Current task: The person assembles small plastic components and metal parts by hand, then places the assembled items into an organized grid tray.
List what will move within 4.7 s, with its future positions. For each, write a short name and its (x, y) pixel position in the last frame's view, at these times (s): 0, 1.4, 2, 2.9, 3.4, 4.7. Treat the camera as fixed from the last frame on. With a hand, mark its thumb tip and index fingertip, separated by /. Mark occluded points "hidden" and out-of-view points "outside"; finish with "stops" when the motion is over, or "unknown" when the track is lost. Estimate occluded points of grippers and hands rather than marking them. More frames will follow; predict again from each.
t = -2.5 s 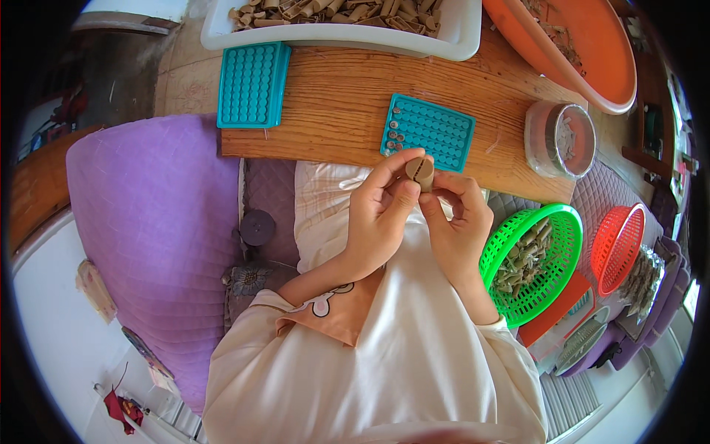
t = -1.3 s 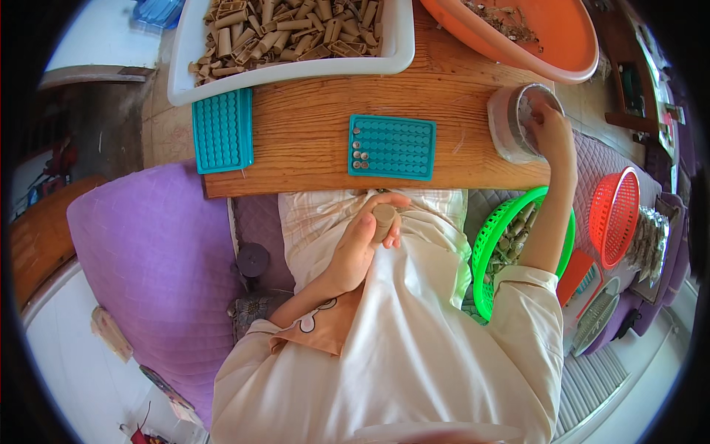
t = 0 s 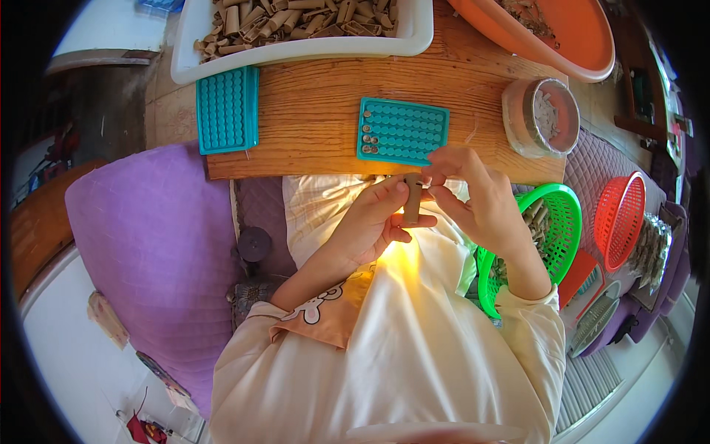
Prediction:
brown cork-shaped casing with wire string: (412, 200) (406, 197) (410, 219) (420, 118) (442, 133) (440, 133)
silver wire bundle: hidden hidden (388, 206) (391, 185) (408, 191) (422, 181)
left hand: (397, 178)/(425, 179) (390, 186)/(412, 174) (388, 244)/(396, 182) (402, 197)/(404, 183) (402, 192)/(404, 193) (419, 181)/(425, 173)
right hand: (440, 185)/(440, 159) (459, 141)/(449, 145) (400, 253)/(418, 233) (403, 178)/(397, 166) (435, 182)/(430, 174) (469, 200)/(458, 162)

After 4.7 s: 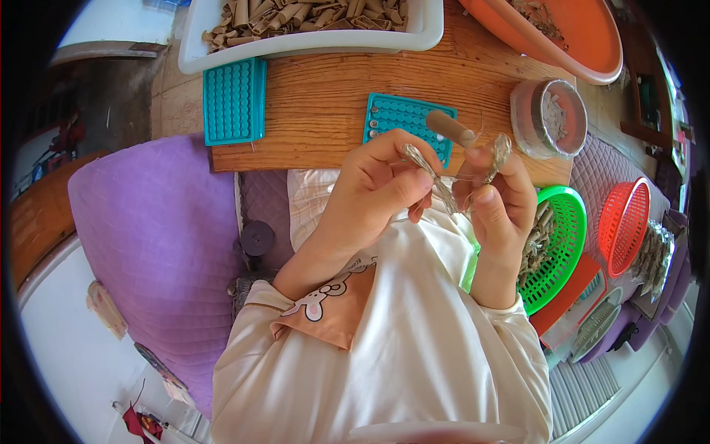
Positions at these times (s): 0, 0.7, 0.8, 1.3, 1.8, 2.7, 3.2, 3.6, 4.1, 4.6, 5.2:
brown cork-shaped casing with wire string: (449, 128) (468, 119) (466, 124) (433, 178) (421, 159) (411, 128) (401, 145) (410, 114) (414, 122) (403, 158) (395, 162)
silver wire bundle: (429, 175) (447, 174) (443, 166) (416, 136) (389, 178) (403, 220) (427, 230) (408, 207) (389, 210) (365, 196) (384, 120)
left hand: (426, 175)/(433, 168) (447, 191)/(445, 178) (443, 184)/(437, 173) (422, 149)/(415, 138) (422, 171)/(415, 165) (438, 187)/(436, 180) (447, 190)/(448, 189) (417, 178)/(429, 167) (419, 181)/(420, 176) (405, 183)/(401, 175) (400, 139)/(395, 129)
right hand: (477, 195)/(467, 157) (456, 197)/(458, 149) (452, 197)/(457, 151) (425, 194)/(455, 155) (427, 205)/(458, 166) (483, 194)/(460, 161) (485, 165)/(466, 160) (464, 167)/(459, 152) (437, 183)/(465, 170) (449, 160)/(433, 159) (444, 174)/(433, 175)

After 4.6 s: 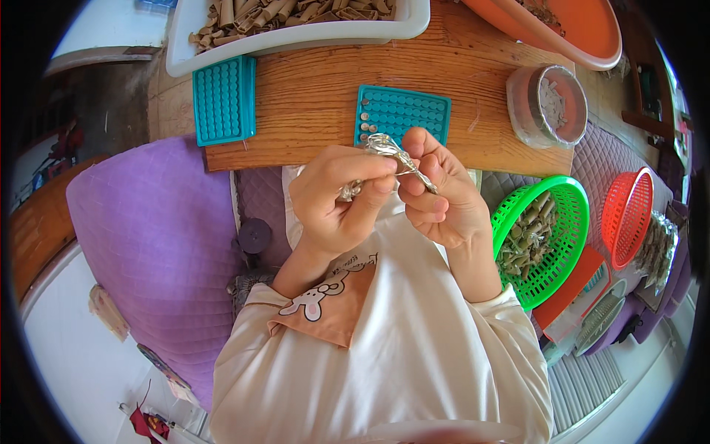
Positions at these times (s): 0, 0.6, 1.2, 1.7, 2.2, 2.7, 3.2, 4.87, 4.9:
brown cork-shaped casing with wire string: (388, 150) (382, 155) (416, 103) (426, 139) (448, 78) (462, 84) (412, 114) (394, 109) (394, 108)
silver wire bundle: (349, 191) (367, 111) (415, 183) (493, 214) (450, 156) (422, 125) (377, 120) (407, 142) (408, 137)
left hand: (391, 177)/(385, 168) (384, 130)/(380, 120) (427, 187)/(424, 176) (419, 151)/(414, 122) (446, 200)/(406, 149) (383, 134)/(390, 149) (331, 124)/(343, 140) (387, 162)/(389, 149) (396, 160)/(398, 142)
right hand: (437, 151)/(421, 150) (433, 165)/(423, 166) (450, 140)/(442, 132) (485, 146)/(464, 140) (484, 137)/(465, 83) (474, 131)/(494, 83) (487, 132)/(500, 107) (444, 142)/(454, 113) (439, 145)/(450, 117)

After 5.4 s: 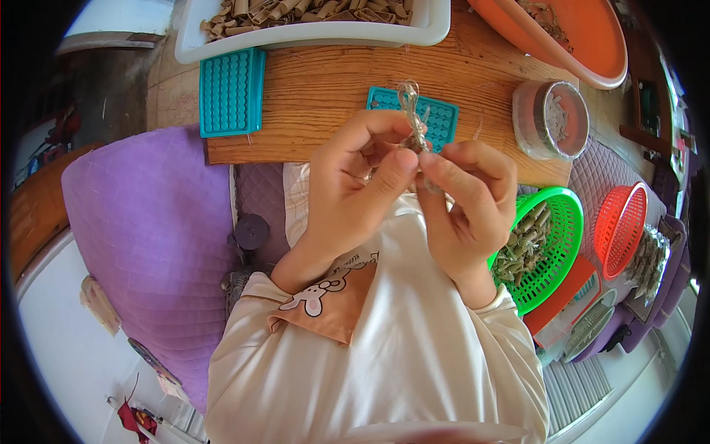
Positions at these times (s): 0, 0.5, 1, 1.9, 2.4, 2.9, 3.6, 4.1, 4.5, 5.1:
brown cork-shaped casing with wire string: (413, 144) (382, 174) (398, 170) (569, 158) (464, 58) (479, 115) (490, 196) (488, 216) (506, 185) (488, 208)
silver wire bundle: (383, 166) (364, 180) (370, 234) (359, 172) hidden hidden (359, 154) (362, 167) (353, 163) (341, 156)
left hand: (415, 153)/(413, 131) (361, 141)/(392, 153) (388, 199)/(408, 236) (397, 165)/(383, 165) (429, 194)/(412, 187) (393, 138)/(401, 155) (397, 159)/(361, 118) (417, 170)/(382, 135) (374, 132)/(377, 121) (391, 145)/(370, 140)
right hand: (426, 174)/(432, 161) (389, 200)/(394, 180) (369, 165)/(362, 130) (533, 174)/(529, 131) (427, 66)/(434, 61) (502, 259)/(506, 238) (453, 179)/(453, 179) (457, 210)/(466, 214) (470, 177)/(471, 182) (458, 195)/(462, 199)

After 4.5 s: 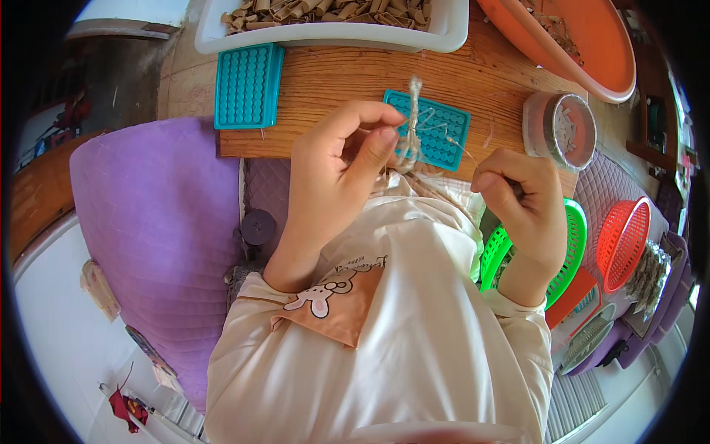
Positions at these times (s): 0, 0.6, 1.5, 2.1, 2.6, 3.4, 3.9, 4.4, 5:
brown cork-shaped casing with wire string: (515, 189) (497, 210) (486, 196) (502, 190) (518, 203) (484, 192) (475, 190) (469, 185) (461, 178)
silver wire bundle: (370, 159) (358, 152) (393, 145) (412, 142) (393, 131) (401, 157) (384, 149) (387, 164) (378, 153)
left hand: (391, 131)/(394, 121) (408, 143)/(387, 138) (377, 91)/(372, 100) (457, 151)/(456, 124) (446, 130)/(437, 125) (454, 159)/(448, 156) (438, 149)/(427, 149) (430, 171)/(421, 170) (418, 172)/(424, 165)
right hand: (481, 180)/(481, 185) (469, 197)/(472, 201) (448, 177)/(460, 180) (514, 161)/(499, 144) (500, 199)/(511, 188) (461, 181)/(465, 183) (445, 185)/(445, 182) (449, 186)/(451, 181) (439, 191)/(443, 179)

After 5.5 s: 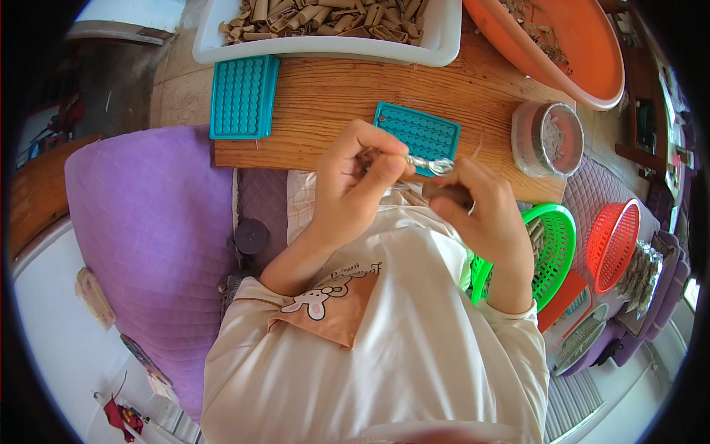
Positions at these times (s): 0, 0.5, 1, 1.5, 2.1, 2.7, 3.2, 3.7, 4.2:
brown cork-shaped casing with wire string: (446, 195) (476, 193) hidden hidden hidden hidden hidden hidden hidden
silver wire bundle: (368, 158) (376, 159) (382, 161) (362, 130) (408, 141) (420, 194) (367, 162) hidden hidden
small circuit module with metal contacts: hidden hidden (397, 220) (412, 227) (527, 175) (478, 158) (429, 190) (472, 157) (476, 154)
left hand: (400, 160)/(398, 155) (443, 211)/(445, 189) (381, 148)/(399, 105) (354, 114)/(346, 80) (400, 151)/(408, 139) (413, 190)/(409, 183) (354, 148)/(349, 135) (413, 177)/(427, 158) outside
right hand: (438, 206)/(443, 193) (467, 202)/(462, 175) (561, 248)/(567, 236) (426, 239)/(391, 187) (499, 164)/(495, 153) (450, 151)/(443, 146) (413, 203)/(408, 185) (444, 164)/(449, 139) (456, 167)/(474, 160)

